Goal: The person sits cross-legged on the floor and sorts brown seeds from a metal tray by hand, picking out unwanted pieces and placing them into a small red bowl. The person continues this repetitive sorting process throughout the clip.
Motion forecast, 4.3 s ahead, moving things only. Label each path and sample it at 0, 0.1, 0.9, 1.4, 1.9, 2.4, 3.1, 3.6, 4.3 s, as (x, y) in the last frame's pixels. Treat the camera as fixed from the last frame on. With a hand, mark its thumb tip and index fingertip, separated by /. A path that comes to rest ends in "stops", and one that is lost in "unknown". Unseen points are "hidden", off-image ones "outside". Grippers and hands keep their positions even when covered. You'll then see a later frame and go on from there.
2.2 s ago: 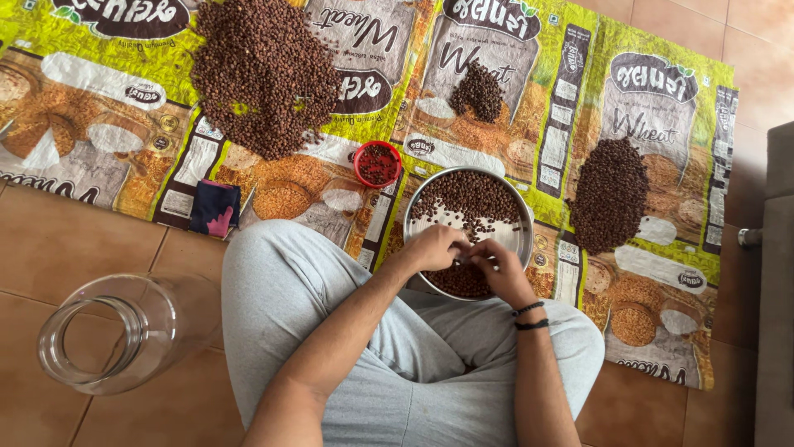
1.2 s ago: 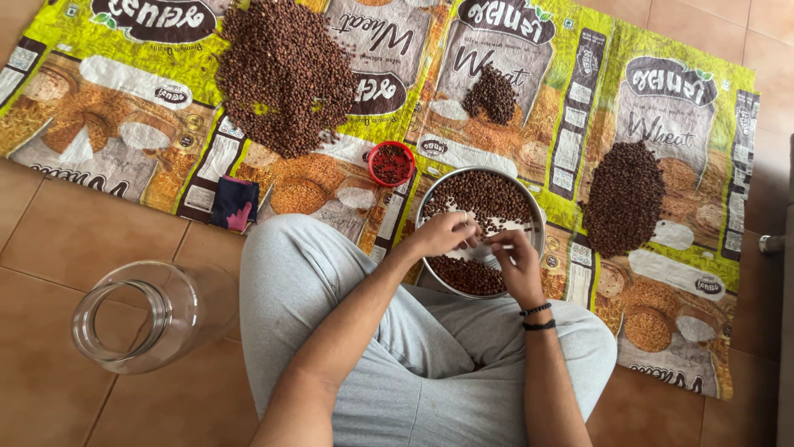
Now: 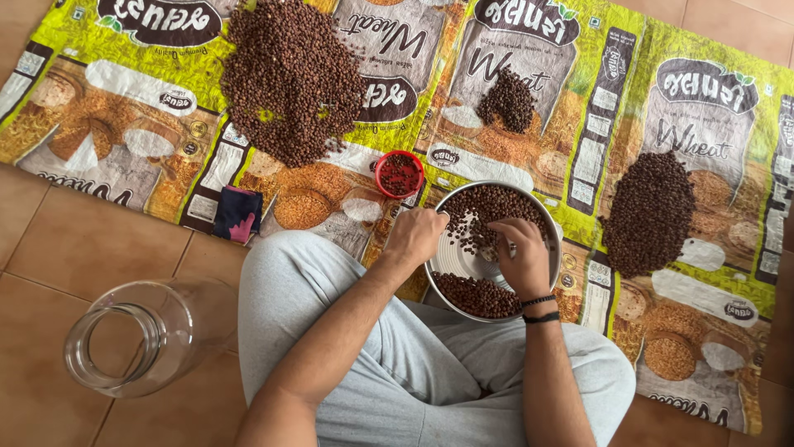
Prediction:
small bunch of brown seeds: (476, 236) (479, 235) (464, 231) (465, 230) (459, 229) (466, 232) (452, 232) (451, 232) (463, 237)
left hand: (427, 222)/(433, 224) (428, 222)/(433, 225) (450, 207)/(443, 215) (434, 220)/(439, 224) (439, 215)/(442, 215) (429, 215)/(434, 222) (451, 204)/(447, 210) (441, 215)/(438, 213) (442, 219)/(450, 218)
right hand: (500, 234)/(491, 226) (502, 233)/(494, 225) (472, 239)/(474, 239) (474, 221)/(476, 218) (470, 223)/(472, 218) (486, 221)/(480, 215) (456, 229)/(453, 225) (457, 229)/(458, 225) (475, 226)/(472, 221)

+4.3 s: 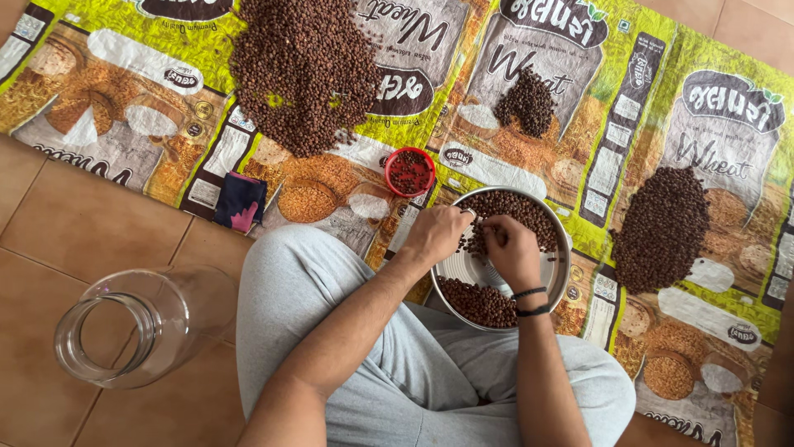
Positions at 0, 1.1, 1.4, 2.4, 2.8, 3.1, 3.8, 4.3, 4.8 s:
right hand: (489, 229)/(486, 224) (489, 233)/(488, 228) (485, 231)/(484, 226) (486, 232)/(483, 218) (491, 227)/(487, 224) (473, 230)/(471, 228) (477, 224)/(474, 219) (475, 230)/(478, 226) (519, 223)/(518, 219)

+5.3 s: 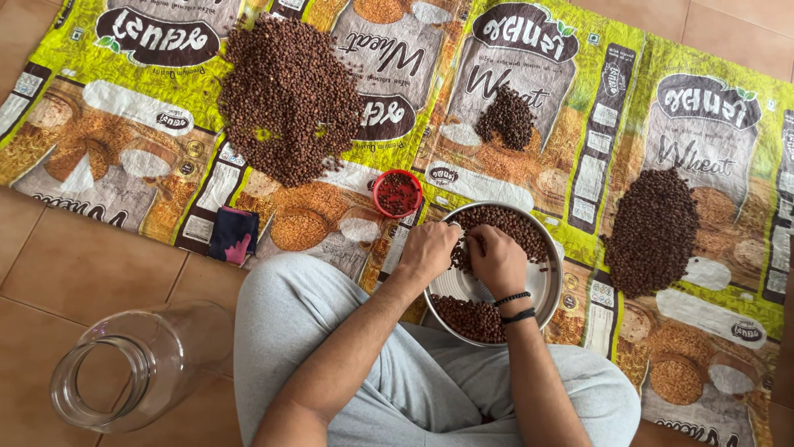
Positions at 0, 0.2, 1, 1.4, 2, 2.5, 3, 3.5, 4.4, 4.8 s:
small bunch of brown seeds: (462, 253) (461, 252) (462, 254) (475, 255) (463, 254) (463, 254) (480, 256) (462, 255) (466, 254) (469, 254)
left hand: (440, 235)/(444, 239) (439, 235)/(444, 239) (462, 217)/(458, 229) (447, 226)/(448, 232) (446, 229)/(450, 231) (448, 232)/(457, 231) (458, 223)/(457, 226) (486, 245)/(486, 279) (454, 223)/(455, 216) (454, 234)/(455, 228)
right hand: (469, 237)/(473, 234) (470, 244)/(474, 239) (473, 235)/(476, 231) (502, 237)/(499, 232) (473, 236)/(473, 231) (472, 236)/(471, 230) (508, 231)/(507, 232) (492, 250)/(483, 247) (478, 236)/(481, 235) (485, 241)/(485, 231)

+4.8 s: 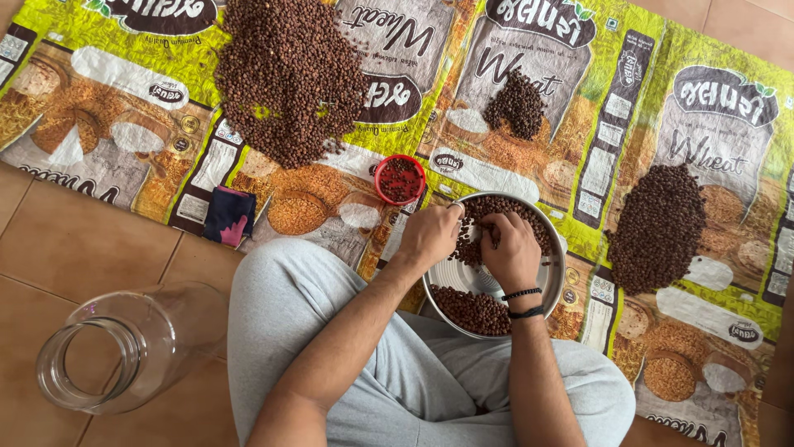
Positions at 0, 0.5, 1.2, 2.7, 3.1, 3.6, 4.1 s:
left hand: (453, 223)/(454, 216) (459, 223)/(457, 219) (468, 205)/(462, 220) (455, 197)/(465, 203) (454, 220)/(456, 219) (442, 233)/(448, 239) (452, 234)/(455, 241)
right hand: (487, 232)/(487, 223) (480, 231)/(483, 228) (489, 226)/(492, 224) (492, 249)/(492, 246) stops

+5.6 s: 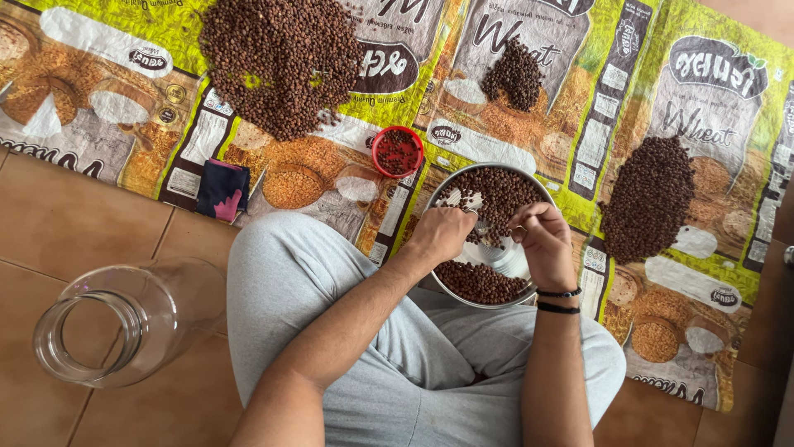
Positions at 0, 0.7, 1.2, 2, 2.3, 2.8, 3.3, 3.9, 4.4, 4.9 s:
small bunch of brown seeds: (491, 230) (479, 232) (476, 235) (488, 231) (482, 233) (468, 227) (472, 225) (488, 235) (477, 235) (480, 236)
left hand: (456, 224)/(461, 221) (460, 236)/(461, 230) (462, 235)/(458, 233) (453, 219)/(455, 224) (453, 218)/(454, 222) (449, 175)/(451, 196) (494, 226)/(499, 271) (479, 205)/(480, 241) (442, 213)/(436, 208) (421, 208)/(420, 214)
right hand: (528, 219)/(527, 214) (490, 239)/(487, 236) (483, 243)/(481, 237) (540, 229)/(537, 230) (497, 224)/(492, 224) (463, 233)/(466, 233) (519, 236)/(506, 238) (521, 240)/(518, 229) (507, 246)/(502, 231) (506, 242)/(503, 225)

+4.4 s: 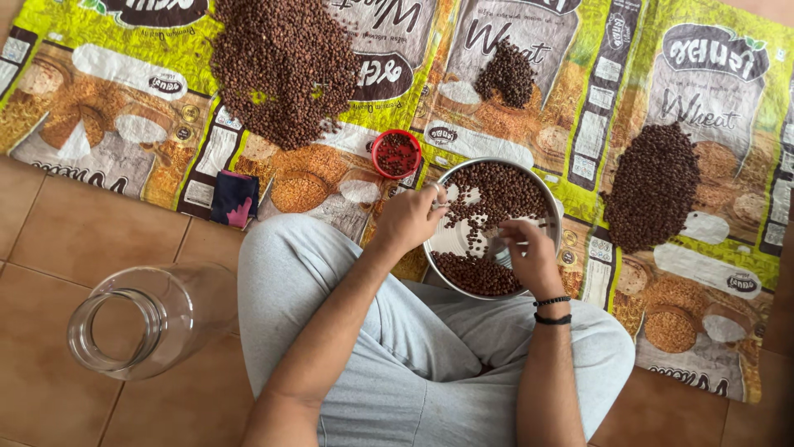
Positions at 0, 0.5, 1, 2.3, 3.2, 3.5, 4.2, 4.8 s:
small bunch of brown seeds: (478, 230) (481, 230) (475, 230) (455, 226) (431, 242) (430, 246) (424, 244) (425, 240)
left hand: (442, 209)/(436, 205) (425, 207)/(424, 213) (421, 208)/(422, 213) (432, 175)/(433, 194) (427, 174)/(438, 183) (432, 178)/(439, 184) (436, 181)/(441, 185) (440, 185)/(442, 192)
right hand: (508, 239)/(502, 224) (507, 235)/(503, 218) (495, 233)/(488, 218) (471, 234)/(463, 213) (445, 237)/(428, 215) (437, 245)/(435, 238) (432, 249)/(430, 243) (434, 243)/(437, 242)

